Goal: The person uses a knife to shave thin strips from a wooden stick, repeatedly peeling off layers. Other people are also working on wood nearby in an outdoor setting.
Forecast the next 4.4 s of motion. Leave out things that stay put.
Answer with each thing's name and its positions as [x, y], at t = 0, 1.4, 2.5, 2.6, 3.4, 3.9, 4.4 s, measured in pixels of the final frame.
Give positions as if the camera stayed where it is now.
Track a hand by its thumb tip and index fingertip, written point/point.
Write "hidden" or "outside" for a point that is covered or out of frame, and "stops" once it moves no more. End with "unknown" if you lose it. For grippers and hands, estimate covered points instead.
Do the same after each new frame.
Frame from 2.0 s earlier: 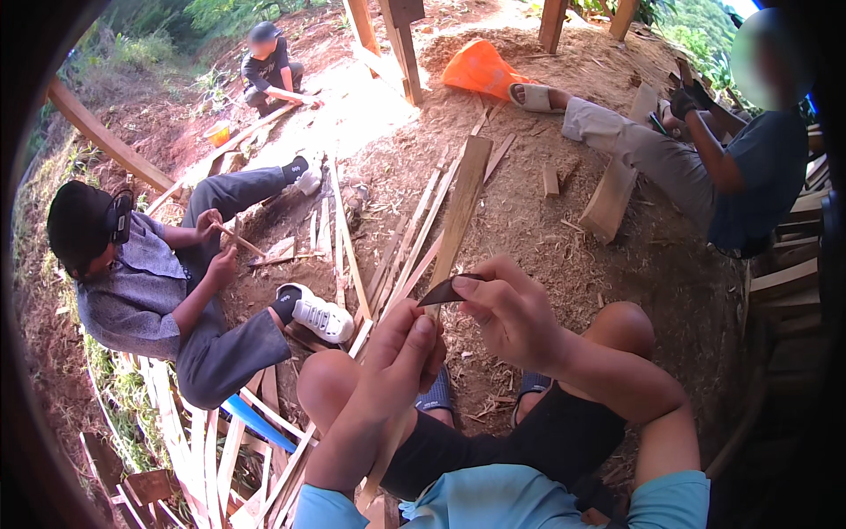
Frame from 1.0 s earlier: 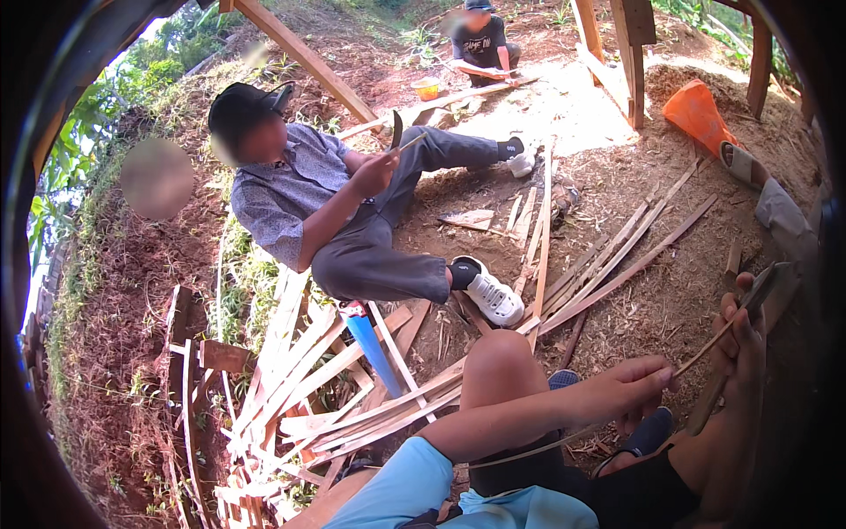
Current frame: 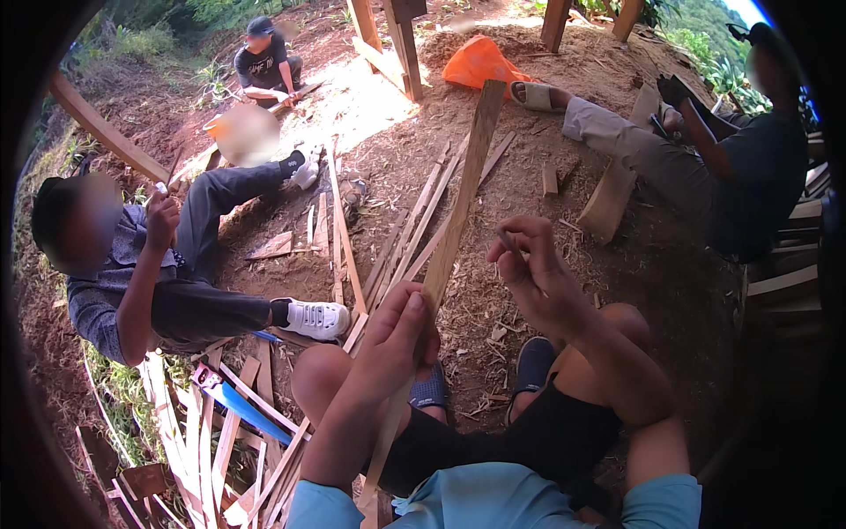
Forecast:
long thin wooden strip: [432, 284] [442, 302] [417, 296] [422, 293] [429, 291] [415, 283] [413, 277]
small curved knife: [510, 243] [506, 232] [479, 297] [481, 278] [464, 264] [448, 290] [446, 280]
left hand: [417, 295]/[432, 307] [430, 322]/[439, 340] [400, 296]/[433, 300] [401, 292]/[436, 295] [430, 308]/[441, 313] [414, 301]/[424, 306] [414, 298]/[422, 309]
right hand: [505, 255]/[508, 222] [500, 257]/[508, 237] [479, 311]/[473, 281] [480, 295]/[478, 265] [474, 278]/[474, 258] [465, 301]/[460, 282] [459, 294]/[461, 274]

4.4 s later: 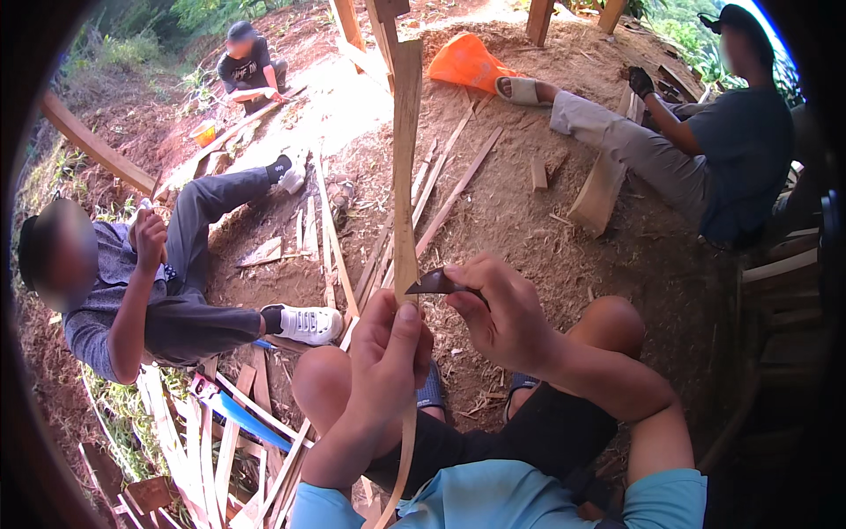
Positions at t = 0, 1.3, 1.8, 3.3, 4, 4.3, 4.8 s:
long thin wooden strip: [406, 280] [466, 309] [423, 291] [413, 284] [400, 293] [402, 294] [442, 308]
small curved knife: [440, 282] [520, 195] [471, 274] [441, 293] [440, 305] [433, 312] [487, 219]
left hand: [408, 302]/[416, 312] [453, 328]/[460, 339] [417, 309]/[429, 318] [407, 303]/[423, 325] [388, 302]/[413, 305] [390, 303]/[413, 303] [424, 319]/[440, 330]
right hand: [454, 295]/[455, 276] [509, 230]/[516, 210] [465, 290]/[475, 258] [456, 306]/[450, 281] [451, 318]/[442, 290] [448, 324]/[441, 297] [487, 256]/[490, 232]

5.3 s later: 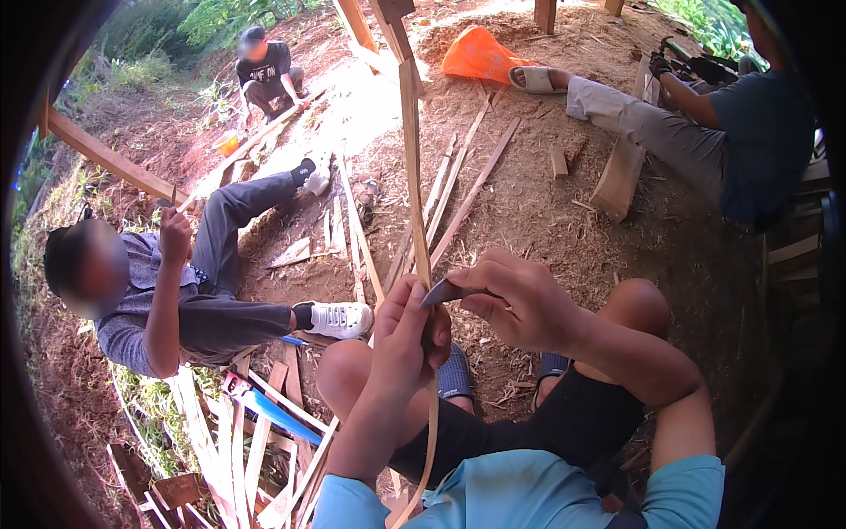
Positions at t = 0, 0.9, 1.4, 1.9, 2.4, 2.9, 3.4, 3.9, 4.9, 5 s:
long thin wooden strip: [424, 275] [425, 281] [438, 272] [414, 278] [409, 276] [446, 287] [410, 274] [421, 268] [440, 292] [414, 293]
small curved knife: [449, 290] [452, 295] [462, 276] [446, 287] [444, 280] [495, 205] [449, 291] [449, 281] [484, 251] [518, 241]
left hand: [413, 284]/[432, 296] [417, 295]/[434, 305] [428, 297]/[445, 312] [405, 292]/[424, 303] [400, 290]/[422, 304] [437, 304]/[450, 324] [406, 289]/[416, 302] [418, 289]/[428, 305] [432, 307]/[446, 325] [409, 308]/[426, 320]
right hand: [467, 302]/[458, 276] [464, 309]/[455, 281] [473, 286]/[469, 259] [464, 296]/[453, 275] [461, 291]/[451, 267] [489, 243]/[492, 213] [464, 306]/[458, 275] [469, 292]/[462, 267] [498, 263]/[496, 238] [526, 260]/[527, 229]

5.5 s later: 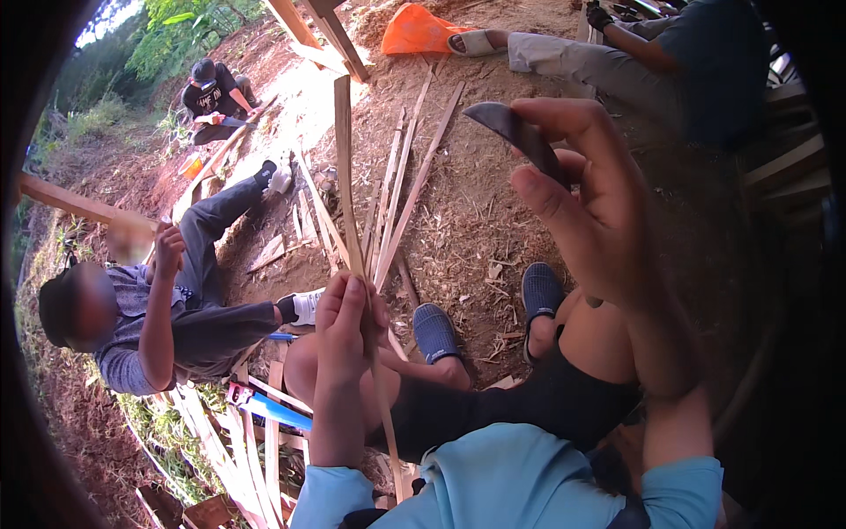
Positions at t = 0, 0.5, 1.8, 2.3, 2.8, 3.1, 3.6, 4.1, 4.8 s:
long thin wooden strip: [357, 268] [323, 305] [444, 124] [462, 135] [443, 140] [432, 151] [463, 164] [434, 159] [436, 156]
small curved knife: [518, 132] [584, 142] [534, 63] [518, 97] [472, 136] [457, 154] [515, 82] [453, 160] [454, 157]
left hand: [348, 279]/[367, 289] [302, 307]/[335, 318] [424, 85]/[450, 102] [448, 105]/[471, 110] [434, 150]/[455, 148] [424, 162]/[443, 156] [449, 170]/[466, 179] [427, 167]/[443, 165] [432, 168]/[451, 171]
right hand: [530, 181]/[532, 114] [574, 161]/[581, 123] [531, 83]/[526, 51] [516, 113]/[515, 91] [488, 148]/[484, 129] [473, 163]/[470, 146] [505, 108]/[511, 96] [472, 171]/[473, 157] [478, 163]/[476, 152]

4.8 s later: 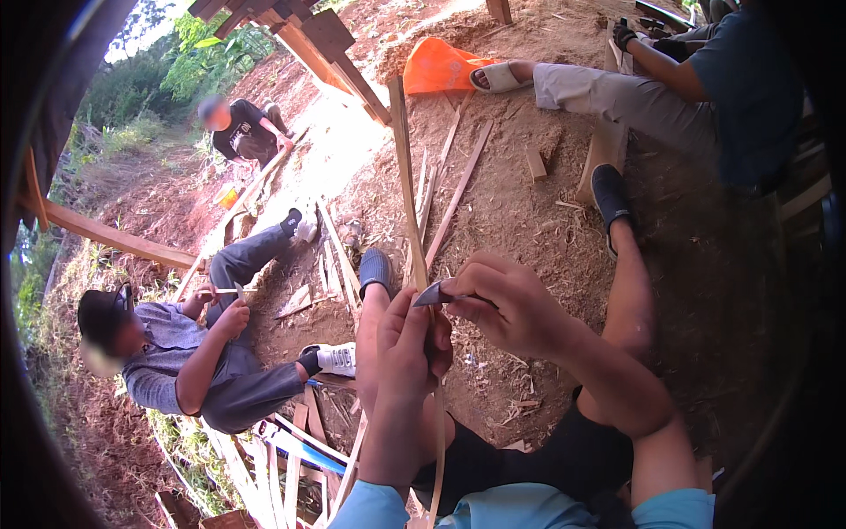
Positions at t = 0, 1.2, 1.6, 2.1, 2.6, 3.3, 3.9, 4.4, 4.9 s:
long thin wooden strip: [422, 282] [428, 278] [455, 291] [420, 285] [425, 284] [463, 289] [435, 283] stops
small curved knife: [435, 294] [443, 288] [498, 221] [442, 298] [449, 274] [486, 221] [450, 298] [479, 259] [454, 290]
left hand: [417, 297]/[437, 298] [421, 301]/[440, 306] [441, 307]/[458, 316] [409, 294]/[431, 294] [416, 300]/[436, 311] [453, 303]/[467, 321] [426, 298]/[447, 305] [427, 303]/[446, 318] [429, 303]/[443, 317]
right hand: [461, 298]/[459, 286] [462, 300]/[464, 286] [500, 244]/[506, 232] [460, 307]/[461, 294] [459, 286]/[463, 272] [496, 231]/[501, 224] [466, 302]/[464, 290] [481, 269]/[487, 257] [463, 294]/[467, 280]

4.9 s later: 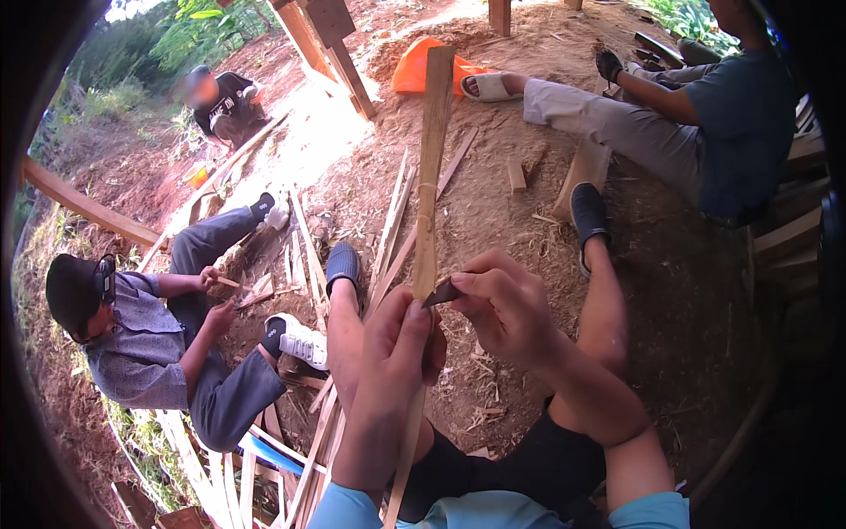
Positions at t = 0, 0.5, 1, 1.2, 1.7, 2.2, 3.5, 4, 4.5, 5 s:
long thin wooden strip: [424, 284] [458, 295] [418, 281] [423, 285] [422, 285] [413, 279] [447, 274] [461, 281] [437, 276] [438, 270]
small curved knife: [447, 291] [530, 212] [461, 294] [449, 304] [446, 305] [470, 257] [465, 285] [479, 287] [458, 279] [455, 273]
left hand: [419, 302]/[432, 319] [454, 311]/[465, 322] [412, 287]/[431, 302] [412, 289]/[431, 302] [411, 289]/[434, 304] [411, 286]/[430, 302] [443, 288]/[455, 300] [454, 301]/[470, 314] [431, 286]/[449, 302] [429, 284]/[453, 289]
right hand: [456, 296]/[462, 282] [528, 230]/[537, 212] [469, 305]/[477, 287] [458, 313]/[465, 295] [457, 312]/[462, 297] [475, 268]/[484, 256] [469, 302]/[478, 281] [475, 292]/[486, 275] [460, 290]/[469, 276] [459, 288]/[467, 273]

